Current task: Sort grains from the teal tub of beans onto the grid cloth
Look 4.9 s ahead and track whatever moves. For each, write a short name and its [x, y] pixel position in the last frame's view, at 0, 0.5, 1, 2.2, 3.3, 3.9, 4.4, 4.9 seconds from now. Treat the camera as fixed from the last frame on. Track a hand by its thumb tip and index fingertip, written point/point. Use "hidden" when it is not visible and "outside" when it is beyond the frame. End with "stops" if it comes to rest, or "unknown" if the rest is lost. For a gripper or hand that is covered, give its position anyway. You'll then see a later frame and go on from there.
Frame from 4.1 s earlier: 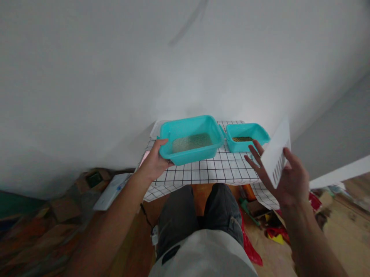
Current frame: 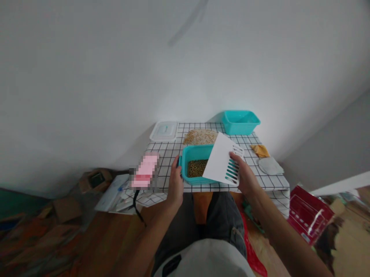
teal tub of green beans: [203, 165] [203, 163] [202, 163] [199, 163] [200, 162] [201, 164] [199, 164] [195, 165]
white slotted scraper card: [224, 161] [236, 170] [236, 164] [233, 164] [235, 163] [227, 164] [229, 164] [226, 164]
left hand: [181, 166]/[179, 156] [176, 162]/[176, 156] [176, 161]/[179, 158] [184, 156]/[187, 155] [188, 155]/[190, 150] [184, 161]/[186, 158] stops
right hand: [230, 156]/[226, 156] [240, 165]/[234, 167] [237, 160]/[236, 160] [236, 160]/[234, 159] [238, 159]/[237, 156] [232, 160]/[232, 158] [232, 159]/[233, 157] [228, 159]/[230, 156]

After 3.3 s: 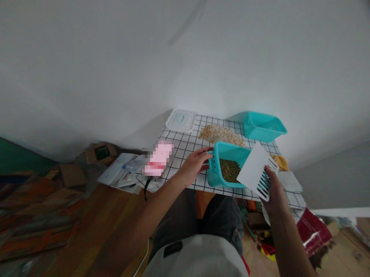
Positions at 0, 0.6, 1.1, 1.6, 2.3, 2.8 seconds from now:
teal tub of green beans: [230, 166] [225, 167] [224, 167] [221, 167] [236, 166] [228, 166]
white slotted scraper card: [258, 172] [251, 172] [252, 172] [248, 170] [260, 165] [253, 165]
left hand: [214, 155]/[216, 149] [205, 158]/[206, 155] [203, 156]/[205, 153] [203, 157]/[206, 155] [215, 160]/[220, 150] [214, 150]/[215, 156]
right hand: [264, 169]/[260, 165] [259, 169]/[255, 166] [259, 168]/[256, 165] [254, 167]/[254, 163] [265, 162]/[261, 158] [262, 164]/[260, 160]

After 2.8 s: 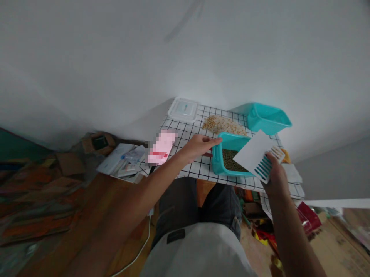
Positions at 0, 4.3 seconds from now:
teal tub of green beans: [235, 155] [250, 195]
left hand: [222, 139]/[221, 146] [238, 242]/[232, 213]

